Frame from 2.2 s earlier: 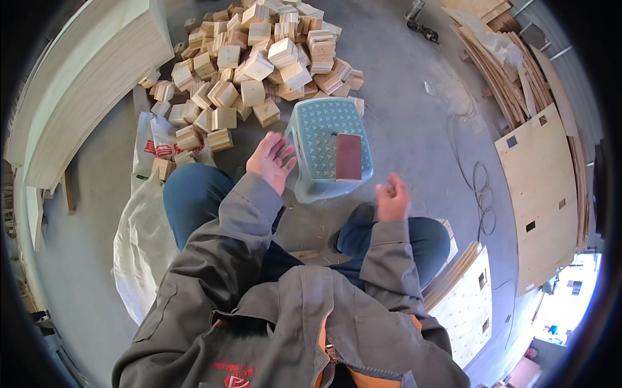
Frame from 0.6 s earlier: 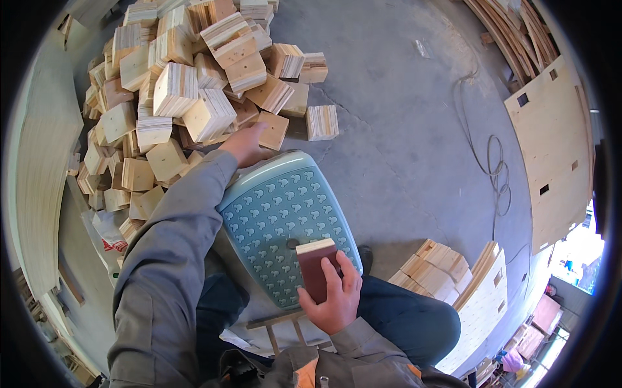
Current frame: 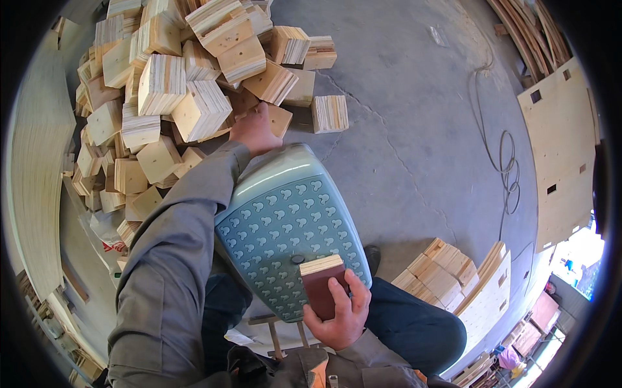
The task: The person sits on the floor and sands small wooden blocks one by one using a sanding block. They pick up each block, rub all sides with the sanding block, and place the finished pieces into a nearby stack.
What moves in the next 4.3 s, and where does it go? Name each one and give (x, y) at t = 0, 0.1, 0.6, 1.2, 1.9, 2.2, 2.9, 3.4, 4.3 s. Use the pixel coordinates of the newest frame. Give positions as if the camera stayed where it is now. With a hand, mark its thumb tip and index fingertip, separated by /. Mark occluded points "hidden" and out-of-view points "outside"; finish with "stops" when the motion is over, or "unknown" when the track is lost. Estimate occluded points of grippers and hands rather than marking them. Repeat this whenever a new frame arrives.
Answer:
light blue plastic stool: (290, 231) (290, 231) (290, 231) (290, 231) (290, 231) (290, 231) (268, 196) (264, 191) (270, 188)
dark red sanding block: (325, 285) (325, 284) (326, 284) (344, 274) (368, 266) (368, 264) (348, 244) (342, 240) (405, 303)
square plywood block with hole: (275, 121) (272, 123) (263, 135) (193, 193) (216, 357) (264, 361) (267, 338) (267, 328) (245, 276)
left hand: (277, 137)/(262, 111) (272, 137)/(260, 109) (260, 149)/(260, 116) (197, 198)/(193, 155) (213, 335)/(199, 289) (258, 350)/(268, 307) (264, 330)/(273, 283) (262, 325)/(267, 276) (263, 276)/(210, 237)
right hand: (311, 306)/(331, 283) (311, 305)/(330, 283) (312, 304)/(332, 279) (329, 292)/(367, 262) (373, 272)/(375, 252) (374, 267)/(372, 257) (350, 255)/(357, 225) (341, 257)/(356, 221) (412, 334)/(429, 287)

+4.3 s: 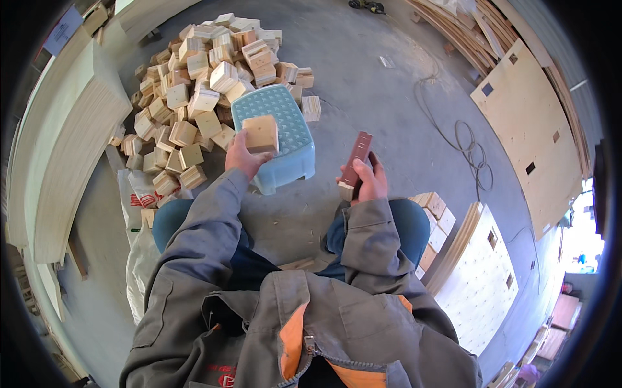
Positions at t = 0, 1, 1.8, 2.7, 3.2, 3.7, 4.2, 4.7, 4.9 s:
dark red sanding block: (356, 165) (344, 153) (330, 140) (316, 164) (318, 166) (285, 146) (278, 115) (289, 137) (283, 115)
square plywood block with hole: (260, 135) (263, 131) (263, 131) (263, 133) (271, 142) stops
low wooden slatted seat: (297, 264) hidden (284, 243) stops
right hand: (358, 161)/(367, 151) (347, 143)/(351, 142) (329, 137)/(342, 124) (310, 166)/(330, 145) (309, 171)/(332, 148) (283, 166)/(287, 132) (276, 129)/(281, 103) (285, 152)/(292, 123) (278, 117)/(286, 98)

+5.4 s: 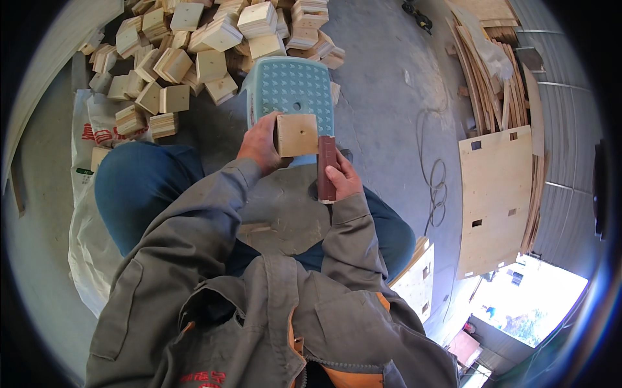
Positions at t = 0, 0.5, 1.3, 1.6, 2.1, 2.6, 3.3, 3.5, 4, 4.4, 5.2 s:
dark red sanding block: (327, 169) (319, 105) (323, 170) (322, 161) (321, 158) (324, 141) (329, 121) (329, 126) (312, 197) (315, 161) (320, 146)
left hand: (292, 153)/(281, 114) (290, 153)/(280, 114) (277, 173)/(272, 128) (276, 167)/(266, 117) (290, 157)/(284, 107) (293, 157)/(286, 107) (294, 158)/(286, 108) (294, 158)/(287, 109) (294, 156)/(279, 106) (276, 173)/(271, 121) (289, 152)/(296, 111)
right hand: (329, 166)/(330, 146) (320, 102)/(319, 89) (326, 163)/(326, 150) (327, 156)/(329, 142) (312, 159)/(332, 137) (323, 138)/(328, 123) (330, 116)/(332, 103) (327, 123)/(334, 107) (309, 200)/(324, 178) (318, 156)/(322, 143) (304, 157)/(323, 133)

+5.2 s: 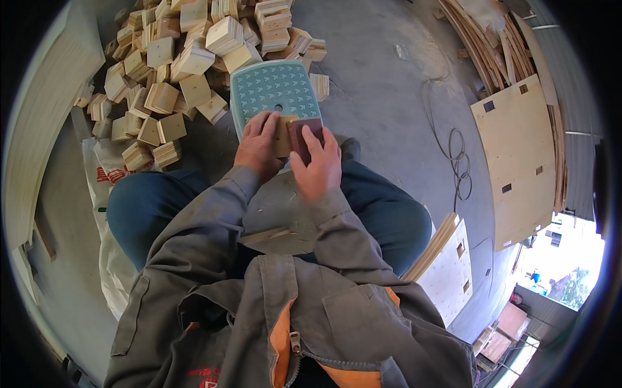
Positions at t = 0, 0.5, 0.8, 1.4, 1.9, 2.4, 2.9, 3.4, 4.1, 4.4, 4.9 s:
dark red sanding block: (305, 141) (306, 137) (309, 164) (306, 130) (312, 145) (312, 130) (320, 184) (307, 157) (301, 110) (301, 113) (313, 169)
left hand: (280, 154)/(275, 112) (282, 152)/(275, 111) (283, 152)/(276, 112) (283, 153)/(276, 111) (281, 153)/(276, 112) (284, 155)/(277, 112) (284, 160)/(272, 110) (271, 175)/(257, 123) (282, 164)/(271, 121) stops
right hand: (293, 156)/(304, 127) (294, 152)/(304, 123) (299, 179)/(311, 149) (303, 130)/(312, 109) (311, 141)/(314, 123) (310, 126)/(310, 112) (321, 177)/(321, 159) (308, 151)/(313, 136) (292, 125)/(304, 100) (293, 119)/(305, 96) (310, 168)/(317, 145)

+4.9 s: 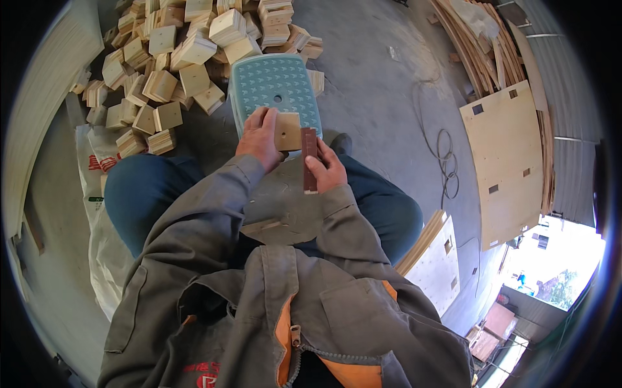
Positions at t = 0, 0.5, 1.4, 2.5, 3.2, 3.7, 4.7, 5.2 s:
dark red sanding block: (309, 160) (302, 118) (321, 181) (319, 170) (312, 165) (298, 104) (304, 110) (312, 164)
square plywood block with hole: (286, 131) (285, 133) (273, 111) (273, 129) (276, 117) (278, 131) (287, 128) (286, 128)
left hand: (281, 153)/(273, 108) (281, 155)/(272, 110) (272, 124)/(263, 95) (273, 128)/(257, 108) (270, 140)/(264, 94) (270, 147)/(271, 107) (274, 146)/(275, 108) (277, 147)/(275, 106)
right hand: (307, 158)/(314, 137) (304, 112)/(303, 101) (324, 173)/(325, 159) (320, 165)/(323, 150) (309, 164)/(323, 144) (289, 119)/(300, 94) (300, 108)/(308, 89) (314, 158)/(312, 145)

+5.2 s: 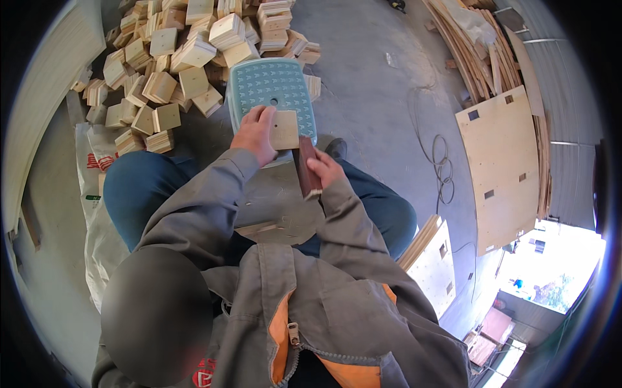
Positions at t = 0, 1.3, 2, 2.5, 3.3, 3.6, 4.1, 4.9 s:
dark red sanding block: (307, 167) (302, 155) (306, 162) (304, 136) (312, 190) (308, 172) (274, 159) (407, 174)
square plywood block with hole: (283, 130) (281, 137) (284, 136) (285, 137) (286, 133) (282, 133) (259, 197) (280, 215)
left hand: (273, 149)/(272, 109) (277, 158)/(274, 113) (279, 156)/(276, 113) (279, 156)/(276, 113) (283, 153)/(277, 110) (277, 158)/(267, 108) (266, 164)/(265, 133) (259, 227)/(272, 202)
right hand: (309, 160)/(308, 148) (297, 153)/(309, 134) (301, 160)/(312, 139) (300, 134)/(311, 114) (309, 187)/(312, 166) (307, 166)/(311, 149) (282, 151)/(285, 136) (424, 170)/(414, 161)

